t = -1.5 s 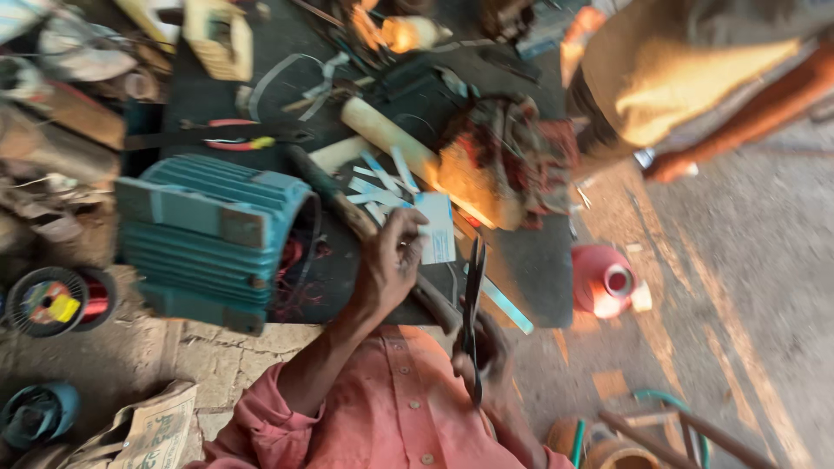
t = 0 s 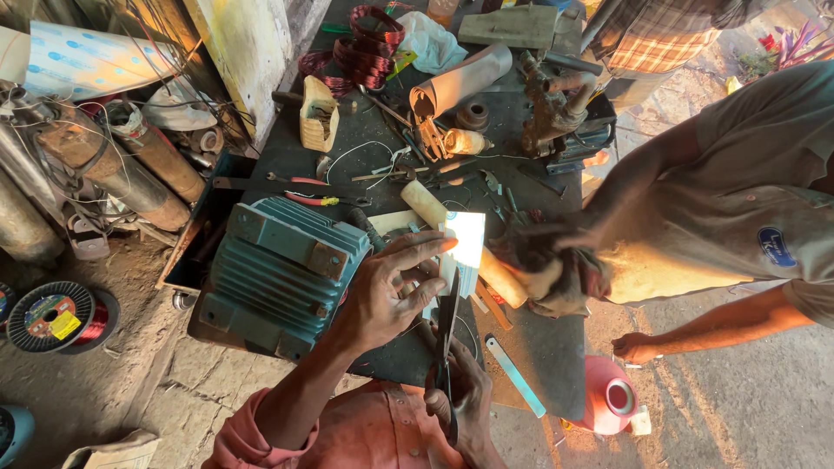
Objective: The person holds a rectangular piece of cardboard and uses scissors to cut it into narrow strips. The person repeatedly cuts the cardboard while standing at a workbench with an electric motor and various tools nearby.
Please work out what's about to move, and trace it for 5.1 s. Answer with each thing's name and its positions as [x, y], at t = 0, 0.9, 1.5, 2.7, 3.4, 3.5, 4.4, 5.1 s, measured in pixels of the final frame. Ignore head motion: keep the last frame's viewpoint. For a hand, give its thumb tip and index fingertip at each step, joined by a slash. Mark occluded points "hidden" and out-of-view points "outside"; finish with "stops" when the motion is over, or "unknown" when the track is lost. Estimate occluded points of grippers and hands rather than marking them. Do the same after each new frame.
large black scissors: [444, 354] [454, 354] [460, 351] [438, 369] [500, 371] [500, 372] [446, 350] [448, 357]
white and blue cardboard piece: [460, 253] [476, 267] [482, 283] [431, 316] [464, 303] [466, 304] [454, 256] [463, 261]
left hand: [441, 282]/[451, 239] [451, 304]/[460, 246] [464, 307]/[473, 253] [428, 328]/[429, 291] [472, 311]/[472, 280] [473, 313]/[474, 290] [445, 285]/[451, 247] [452, 291]/[460, 250]
right hand: [425, 394]/[438, 326] [437, 401]/[448, 328] [437, 401]/[457, 322] [424, 374]/[438, 361] [498, 383]/[499, 372] [497, 385]/[500, 373] [430, 396]/[450, 333] [430, 401]/[453, 338]

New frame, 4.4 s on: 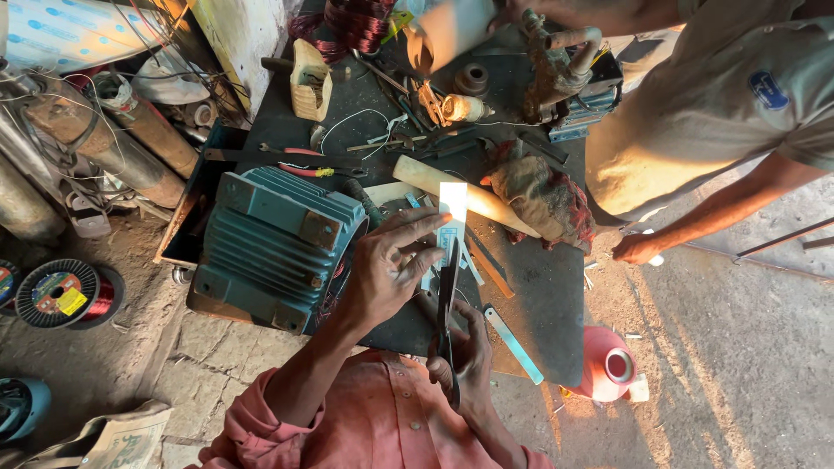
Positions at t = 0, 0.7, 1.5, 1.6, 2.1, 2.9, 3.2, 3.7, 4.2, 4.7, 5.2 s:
large black scissors: [444, 319] [447, 326] [456, 329] [459, 327] [459, 321] [455, 327] [445, 322] [490, 327] [501, 331] [457, 322] [443, 315]
white and blue cardboard piece: [451, 224] [461, 228] [473, 241] [474, 241] [474, 245] [464, 271] [451, 275] [461, 280] [475, 271] [451, 218] [447, 215]
left hand: [442, 253]/[448, 214] [449, 260]/[457, 217] [458, 276]/[466, 228] [459, 280]/[466, 232] [460, 286]/[467, 236] [451, 301]/[458, 257] [444, 299]/[446, 260] [457, 289]/[452, 264] [476, 272]/[473, 252] [446, 248]/[451, 207] [439, 252]/[447, 201]
right hand: [428, 364]/[449, 303] [428, 369]/[452, 308] [440, 381]/[465, 305] [441, 379]/[470, 302] [437, 367]/[480, 290] [434, 358]/[477, 299] [423, 345]/[462, 306] [478, 352]/[501, 320] [487, 350]/[512, 325] [443, 366]/[465, 301] [429, 361]/[452, 295]

